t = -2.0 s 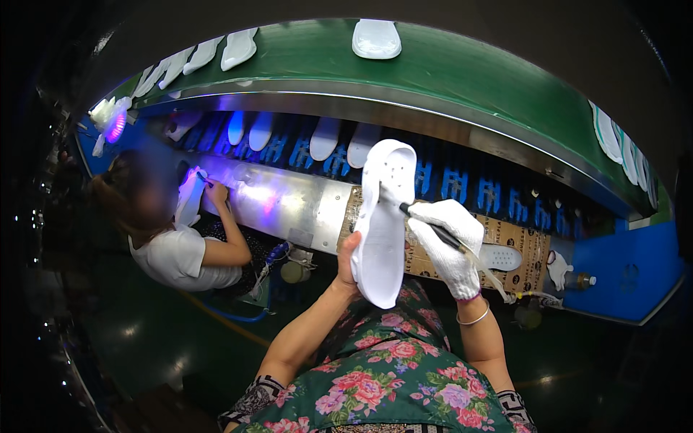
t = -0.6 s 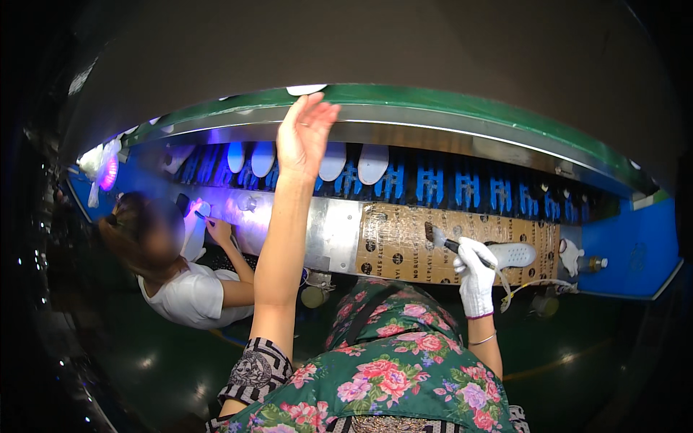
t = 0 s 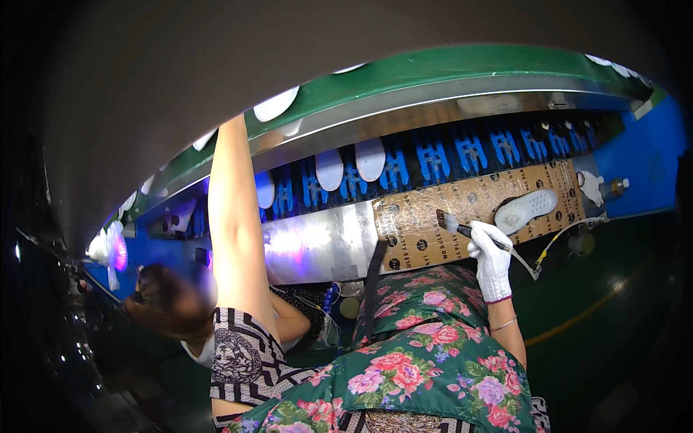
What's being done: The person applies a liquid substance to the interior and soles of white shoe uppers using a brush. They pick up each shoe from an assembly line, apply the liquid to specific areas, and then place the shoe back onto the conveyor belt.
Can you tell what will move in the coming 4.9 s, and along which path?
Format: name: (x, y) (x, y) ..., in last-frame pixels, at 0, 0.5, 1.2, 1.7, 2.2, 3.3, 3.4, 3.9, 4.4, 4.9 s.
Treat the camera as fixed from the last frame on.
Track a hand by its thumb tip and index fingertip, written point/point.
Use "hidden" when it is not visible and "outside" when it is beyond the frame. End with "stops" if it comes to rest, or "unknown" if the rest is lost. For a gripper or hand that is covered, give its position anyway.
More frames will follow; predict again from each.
black-handled glue brush with feed tube: (466, 231) (463, 234) (465, 240) (473, 239) (480, 235) (481, 222) (484, 219) (488, 197) (489, 190) (468, 220)
white perforated shoe sole: (204, 141) (204, 141) (204, 141) (204, 141) (204, 141) (151, 159) (147, 161) (152, 170) (254, 216) (438, 279)
left hand: (237, 54)/(235, 54) (249, 44)/(255, 46) (266, 48)/(266, 44) (281, 88)/(256, 62) (300, 84)/(254, 70) (175, 150)/(176, 137) (169, 155)/(173, 141) (183, 169)/(178, 166) (228, 257)/(217, 254) (412, 216)/(427, 208)
right hand: (476, 232)/(474, 224) (473, 235)/(472, 228) (475, 242)/(474, 234) (482, 238)/(481, 232) (489, 234)/(487, 227) (491, 218)/(490, 210) (494, 215)/(492, 207) (498, 193)/(494, 186) (502, 184)/(494, 179) (482, 218)/(477, 208)

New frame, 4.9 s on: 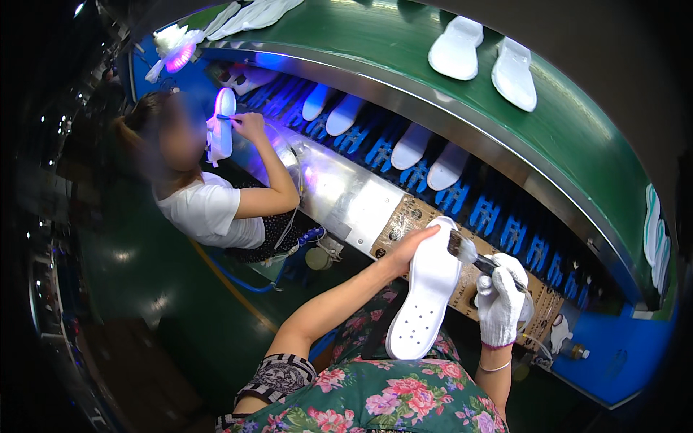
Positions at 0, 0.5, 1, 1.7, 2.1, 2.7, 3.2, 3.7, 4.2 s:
black-handled glue brush with feed tube: (485, 264) (467, 262) (484, 245) (434, 270) (453, 273) (429, 292) (440, 285) (421, 297) (430, 297)
white perforated shoe sole: (427, 290) (435, 274) (443, 273) (418, 257) (419, 248) (411, 236) (404, 216) (404, 208) (421, 206)
left hand: (436, 231)/(450, 234) (400, 242)/(462, 267) (411, 250)/(454, 253) (388, 240)/(434, 242) (386, 229)/(428, 231) (368, 218)/(441, 242) (359, 208)/(442, 235) (357, 190)/(433, 217) (375, 169)/(444, 210)
right hand: (496, 270)/(497, 261) (470, 273)/(477, 262) (472, 262)/(481, 249) (432, 284)/(436, 269) (446, 283)/(453, 274) (422, 304)/(425, 291) (433, 299)/(440, 286) (415, 310)/(417, 299) (422, 303)/(426, 292)

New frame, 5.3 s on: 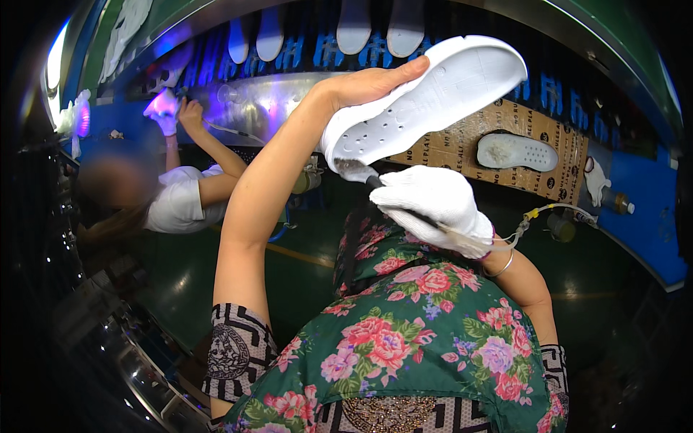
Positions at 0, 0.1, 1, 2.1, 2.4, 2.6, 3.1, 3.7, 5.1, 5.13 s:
black-handled glue brush with feed tube: (390, 193) (395, 192) (407, 162) (421, 153) (433, 133) (458, 103) (460, 114) (431, 130) (402, 169) (393, 178)
white perforated shoe sole: (422, 103) (422, 107) (395, 84) (380, 123) (395, 127) (418, 128) (416, 123) (387, 96) (349, 81) (348, 83)
left hand: (429, 62)/(424, 101) (430, 66)/(416, 97) (371, 28)/(416, 55) (319, 143)/(404, 103) (340, 139)/(409, 111) (370, 144)/(428, 118) (382, 138)/(433, 119) (342, 113)/(406, 83) (289, 100)/(381, 68) (289, 98)/(381, 68)
right hand: (393, 207)/(380, 196) (397, 207)/(389, 194) (417, 173)/(413, 156) (419, 174)/(420, 152) (438, 170)/(432, 139) (455, 150)/(451, 108) (462, 144)/(472, 114) (428, 153)/(430, 132) (403, 188)/(395, 174) (397, 198)/(388, 186)

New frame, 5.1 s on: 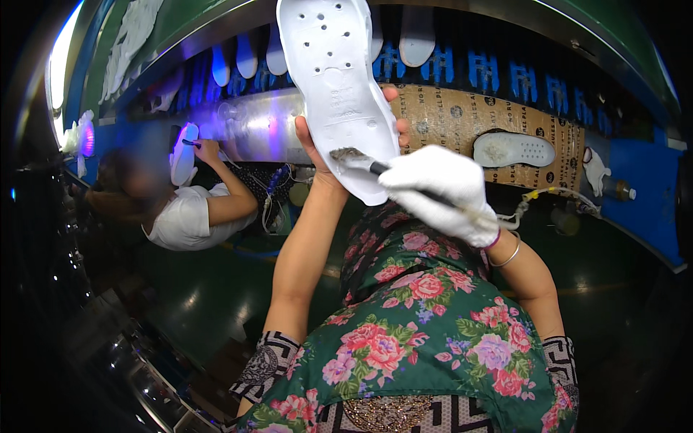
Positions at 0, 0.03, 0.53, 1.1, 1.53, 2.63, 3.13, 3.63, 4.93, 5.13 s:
black-handled glue brush with feed tube: (395, 176) (387, 186) (377, 223) (376, 214) (375, 195) (382, 173) (412, 174) (477, 130) (471, 132) (487, 137)
white perforated shoe sole: (341, 95) (341, 97) (342, 101) (403, 107) (391, 99) (361, 117) (307, 87) (251, 120) hidden hidden
white perforated shoe sole: hidden hidden hidden hidden hidden (131, 41) (131, 41) (131, 41) (131, 41) (139, 56)
left hand: (286, 117)/(371, 80) (286, 115)/(371, 80) (274, 108)/(377, 86) (309, 90)/(405, 96) (299, 86)/(395, 82) (318, 117)/(371, 102) (266, 119)/(329, 74) (213, 146)/(286, 91) outside outside
right hand: (398, 195)/(389, 182) (393, 205)/(382, 194) (382, 234)/(371, 222) (385, 231)/(375, 222) (380, 217)/(373, 205) (391, 181)/(374, 172) (423, 174)/(415, 167) (492, 129)/(486, 119) (483, 134)/(483, 124) (495, 138)/(494, 128)

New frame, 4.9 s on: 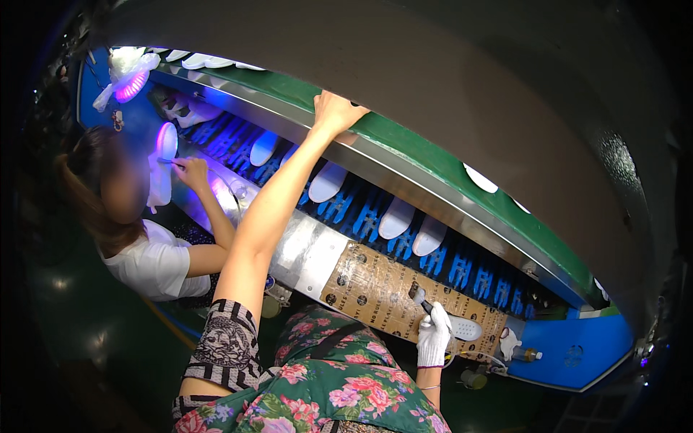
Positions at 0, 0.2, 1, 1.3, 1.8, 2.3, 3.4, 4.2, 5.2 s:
black-handled glue brush with feed tube: (428, 307) (437, 313) (436, 304) (440, 323) (435, 329) (462, 318) (415, 329) (394, 343) (390, 357)
white perforated shoe sole: (249, 66) (247, 92) (253, 213) (343, 329) (404, 344) (423, 321) (397, 314) (391, 287) (390, 277)
left hand: (374, 103)/(353, 81) (325, 74)/(311, 58) (178, 207)/(168, 194) (306, 258)/(316, 249) (357, 306)/(407, 329) (369, 289)/(415, 284) (350, 292)/(388, 281) (321, 273)/(400, 289) (320, 245)/(400, 271)
right hand: (437, 311)/(438, 304) (443, 315)/(443, 308) (445, 307)/(444, 300) (449, 325)/(447, 316) (439, 337)/(438, 326) (455, 329)/(465, 318) (412, 341)/(416, 332) (393, 353)/(396, 344) (388, 363)/(390, 356)

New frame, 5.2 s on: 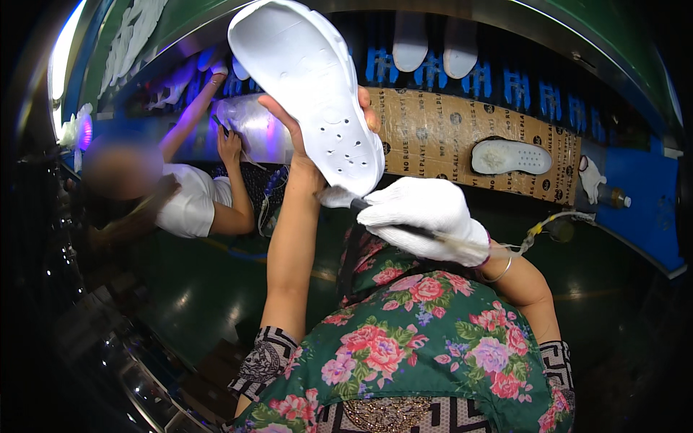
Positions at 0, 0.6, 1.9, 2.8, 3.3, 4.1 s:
black-handled glue brush with feed tube: (376, 213) (381, 192) (423, 127) (398, 161) (413, 116) (405, 141)
white perforated shoe sole: (312, 100) (374, 98) (375, 123) (364, 141) (393, 141) (389, 128)
left hand: (248, 108)/(359, 88) (307, 70)/(396, 86) (350, 104)/(395, 97) (311, 166)/(375, 119) (345, 159)/(400, 123) (353, 147)/(415, 118)
right hand: (380, 223)/(368, 212) (382, 215)/(372, 203) (436, 137)/(433, 124) (403, 181)/(398, 158) (415, 152)/(411, 125) (404, 167)/(403, 134)

